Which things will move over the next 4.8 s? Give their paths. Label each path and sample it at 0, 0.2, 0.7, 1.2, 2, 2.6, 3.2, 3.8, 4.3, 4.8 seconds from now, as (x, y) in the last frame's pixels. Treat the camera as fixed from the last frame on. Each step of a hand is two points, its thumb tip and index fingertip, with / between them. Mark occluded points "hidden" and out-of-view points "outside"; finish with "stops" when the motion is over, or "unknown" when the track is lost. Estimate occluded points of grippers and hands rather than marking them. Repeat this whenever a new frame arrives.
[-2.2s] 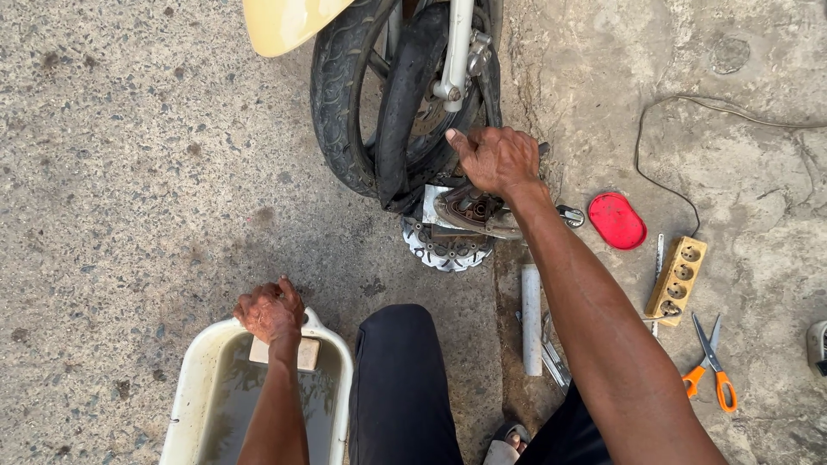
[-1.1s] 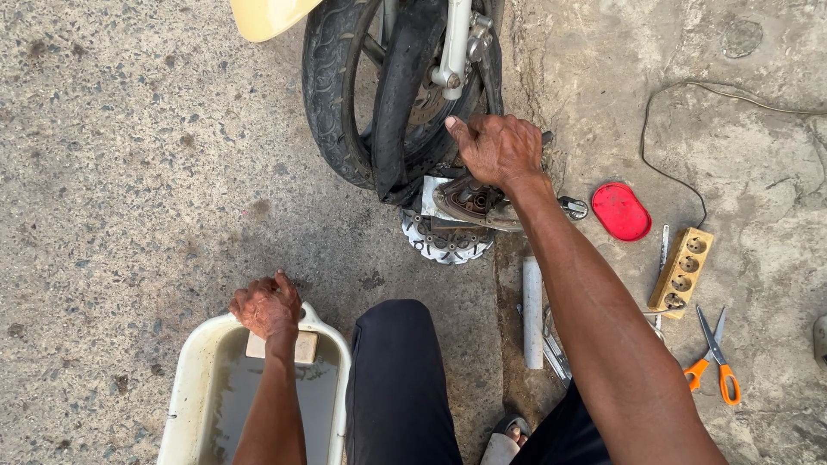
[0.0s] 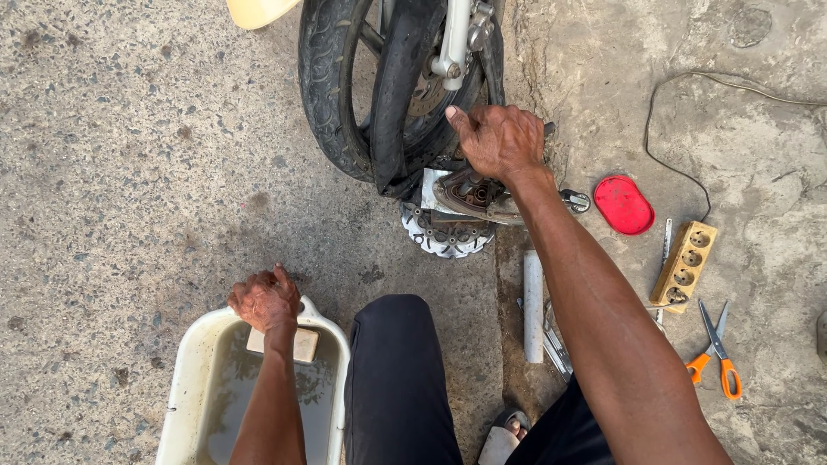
left hand: (278, 262)/(276, 277) (279, 262)/(276, 277) (279, 260)/(276, 276) (292, 253)/(279, 270) (485, 89)/(464, 107) (469, 95)/(456, 124) (472, 118)/(465, 141) (412, 176)/(422, 185) (483, 287)/(477, 283) (473, 310)/(473, 296)
right hand: (449, 115)/(467, 143) (448, 114)/(467, 143) (456, 105)/(467, 126) (614, 208)/(613, 203) (661, 233)/(654, 232) (655, 258)/(649, 254) (526, 303)/(520, 297) (523, 306)/(517, 297) (515, 308)/(511, 303) (502, 327)/(499, 316)

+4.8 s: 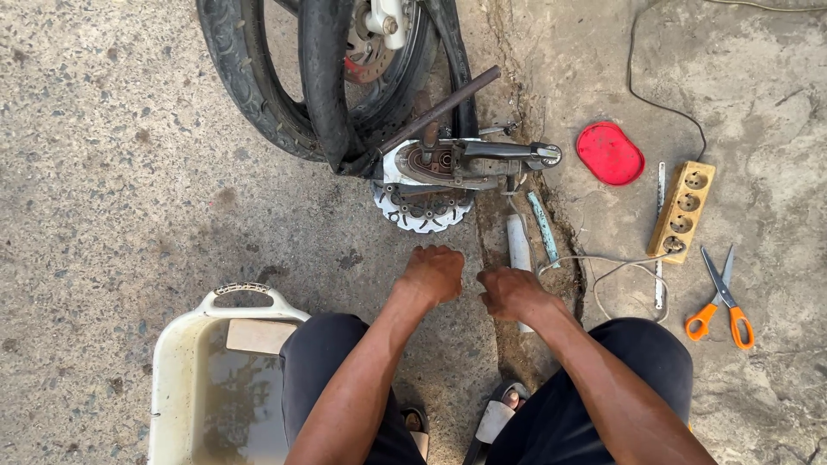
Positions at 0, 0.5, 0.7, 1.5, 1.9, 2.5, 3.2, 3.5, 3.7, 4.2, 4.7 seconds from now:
left hand: (449, 284)/(449, 270) (453, 283)/(447, 271) (455, 281)/(449, 267) (372, 161)/(381, 151) (378, 161)/(382, 152) (380, 160)/(378, 148) stops

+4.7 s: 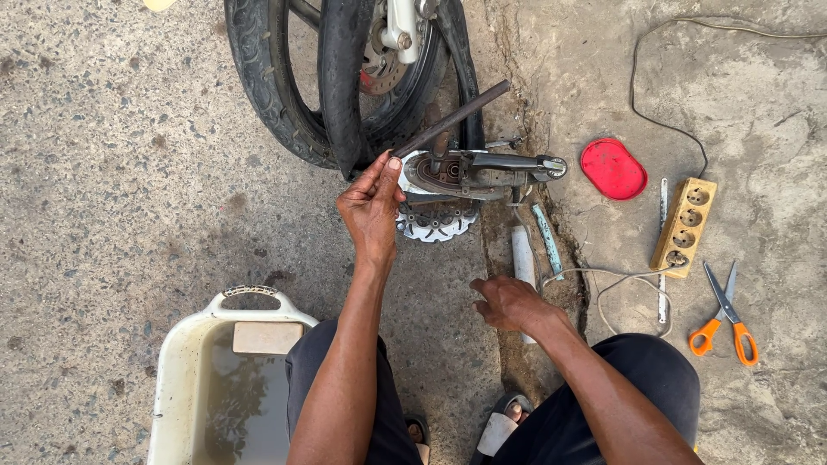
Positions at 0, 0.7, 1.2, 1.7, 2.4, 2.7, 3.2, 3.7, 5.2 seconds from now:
right hand: (477, 307)/(473, 286) (475, 309)/(474, 287) (475, 309)/(473, 287) (476, 308)/(473, 287) (475, 280)/(469, 261) (473, 290)/(467, 271) stops

